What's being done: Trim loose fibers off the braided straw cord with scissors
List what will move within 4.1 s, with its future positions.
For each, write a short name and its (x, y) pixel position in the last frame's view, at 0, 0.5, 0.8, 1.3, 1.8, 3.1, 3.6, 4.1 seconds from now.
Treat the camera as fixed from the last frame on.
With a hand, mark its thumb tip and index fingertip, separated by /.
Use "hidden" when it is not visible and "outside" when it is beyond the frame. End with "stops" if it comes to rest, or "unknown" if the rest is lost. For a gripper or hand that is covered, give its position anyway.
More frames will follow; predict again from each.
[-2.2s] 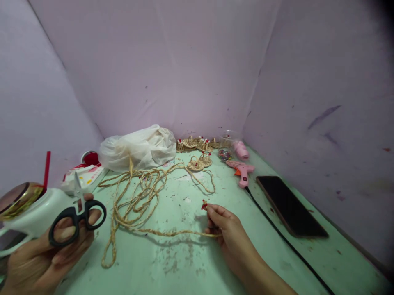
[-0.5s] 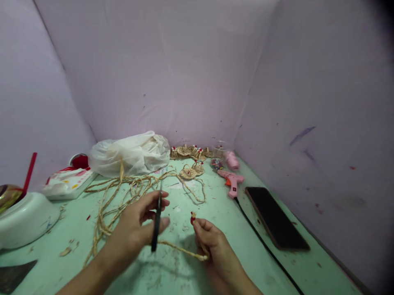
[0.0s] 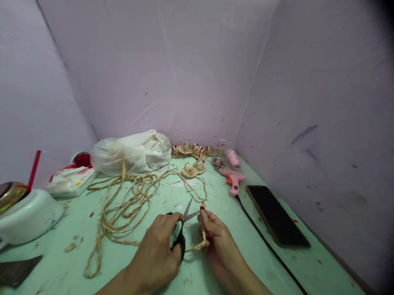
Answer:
black-handled scissors: (183, 223) (185, 225) (184, 226) (181, 218) (184, 223) hidden hidden (86, 199)
long braided straw cord: (196, 247) (194, 255) (193, 254) (196, 249) (193, 252) (156, 253) (157, 256) (177, 260)
right hand: (200, 210)/(199, 217) (193, 219)/(193, 223) (194, 218)/(194, 224) (198, 213)/(197, 219) (194, 216)/(195, 221) (192, 218)/(191, 222) (188, 223)/(187, 224) (186, 236)/(187, 228)

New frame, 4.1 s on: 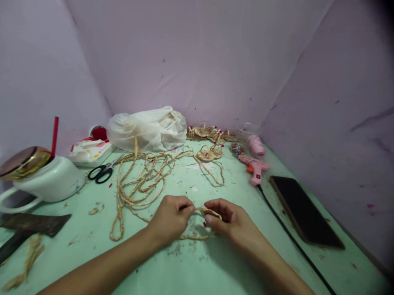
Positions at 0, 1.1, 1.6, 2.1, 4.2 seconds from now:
long braided straw cord: (194, 238) (203, 213) (205, 215) (215, 224) (216, 220)
left hand: (195, 209)/(195, 219) (176, 191)/(175, 206) (181, 193)/(179, 208) (194, 209)/(191, 220) (190, 205)/(193, 214)
right hand: (204, 217)/(204, 209) (262, 202)/(261, 199) (236, 209)/(233, 207) (336, 212)/(347, 207) (220, 180)/(220, 188)

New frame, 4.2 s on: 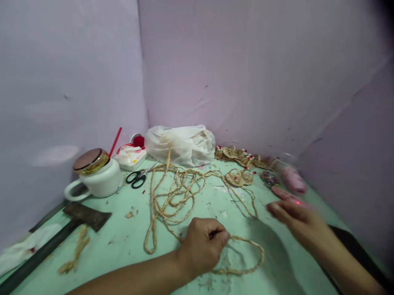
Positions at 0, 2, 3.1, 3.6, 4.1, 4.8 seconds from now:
black-handled scissors: (139, 176) (223, 216) (228, 234) (230, 239) stops
long braided straw cord: (259, 261) (248, 252) (242, 239) (245, 248) (245, 244) (244, 242)
left hand: (227, 234)/(228, 244) (231, 233)/(224, 212) (238, 253)/(231, 235) (248, 262)/(234, 238) (242, 259)/(234, 239) (244, 262)/(236, 241)
right hand: (261, 214)/(258, 221) (264, 234)/(268, 225) (251, 224)/(252, 227) (256, 238)/(248, 238) (254, 227)/(257, 236) (247, 227)/(249, 234)

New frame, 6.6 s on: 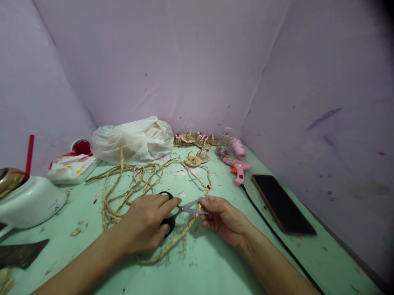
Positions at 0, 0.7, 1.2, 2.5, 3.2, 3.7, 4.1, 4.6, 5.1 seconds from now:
black-handled scissors: (179, 211) (181, 217) (180, 218) (175, 210) (177, 212) (171, 201) (165, 195) (156, 187) (167, 202)
long braided straw cord: (183, 233) (184, 237) (184, 237) (190, 214) (189, 217) (188, 209) (178, 216) (178, 213) (186, 204)
left hand: (164, 222)/(180, 203) (161, 228)/(183, 210) (161, 232)/(181, 214) (179, 229)/(181, 215) (182, 230)/(182, 215) (184, 214)/(177, 202) unknown
right hand: (198, 200)/(201, 205) (197, 212)/(200, 210) (199, 215)/(199, 211) (204, 190)/(204, 198) (194, 206)/(197, 212) (198, 197)/(200, 200) (201, 194)/(205, 199) (205, 191)/(208, 195) (211, 184)/(214, 189)

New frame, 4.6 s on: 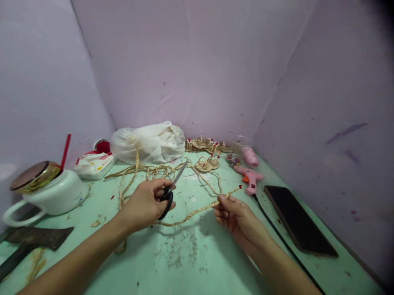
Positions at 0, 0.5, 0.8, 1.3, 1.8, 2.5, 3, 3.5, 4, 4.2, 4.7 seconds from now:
black-handled scissors: (171, 188) (180, 204) (178, 203) (177, 205) (177, 209) (169, 209) (169, 214) (161, 224) (176, 194) (174, 189) (179, 214)
long braided straw cord: (191, 216) (198, 208) (198, 210) (188, 216) (191, 221) (185, 213) (182, 224) (173, 237) (180, 220) (184, 210) (195, 213)
left hand: (176, 203)/(175, 191) (174, 217)/(182, 209) (177, 219)/(182, 207) (180, 221)/(183, 205) (182, 224)/(183, 210) (170, 221)/(174, 211) (165, 227)/(174, 219) (153, 234)/(168, 225) (165, 205)/(178, 196) (169, 200)/(176, 188) (169, 229)/(182, 210)
right hand: (217, 196)/(220, 201) (224, 190)/(226, 195) (226, 188)/(226, 195) (201, 209)/(199, 201) (200, 212)/(202, 211) (205, 205)/(207, 206) (196, 215)/(194, 230) (194, 236)/(189, 228) (178, 238)/(179, 246) (186, 224)/(185, 225) (195, 220)/(193, 213)

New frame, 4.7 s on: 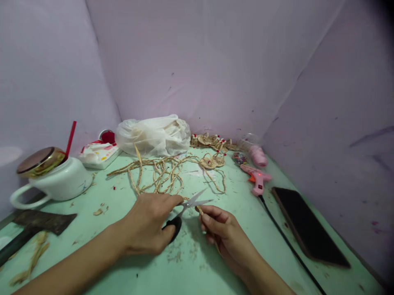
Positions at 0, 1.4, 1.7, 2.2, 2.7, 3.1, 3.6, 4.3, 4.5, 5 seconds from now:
black-handled scissors: (183, 209) (173, 203) (160, 188) (168, 209) (165, 204) (174, 210) (180, 215) (180, 224) (179, 223) (158, 191)
long braided straw cord: (199, 210) (192, 202) (186, 201) (179, 229) (180, 232) (182, 233) (199, 215) (180, 207) (181, 207) (188, 206)
left hand: (172, 223)/(186, 205) (165, 214)/(177, 202) (166, 200)/(164, 187) (181, 214)/(171, 202) (182, 216)/(170, 201) (187, 219)/(179, 207) (167, 232)/(181, 208) (165, 235)/(183, 216) (162, 236)/(182, 218) (168, 198)/(165, 191)
right hand: (200, 216)/(197, 209) (201, 214)/(199, 209) (203, 213)/(199, 209) (192, 250)/(180, 250) (180, 243)/(175, 251) (181, 243)/(176, 250) (199, 219)/(198, 217) (202, 232)/(196, 224) (202, 234)/(194, 226) (204, 221)/(203, 217)

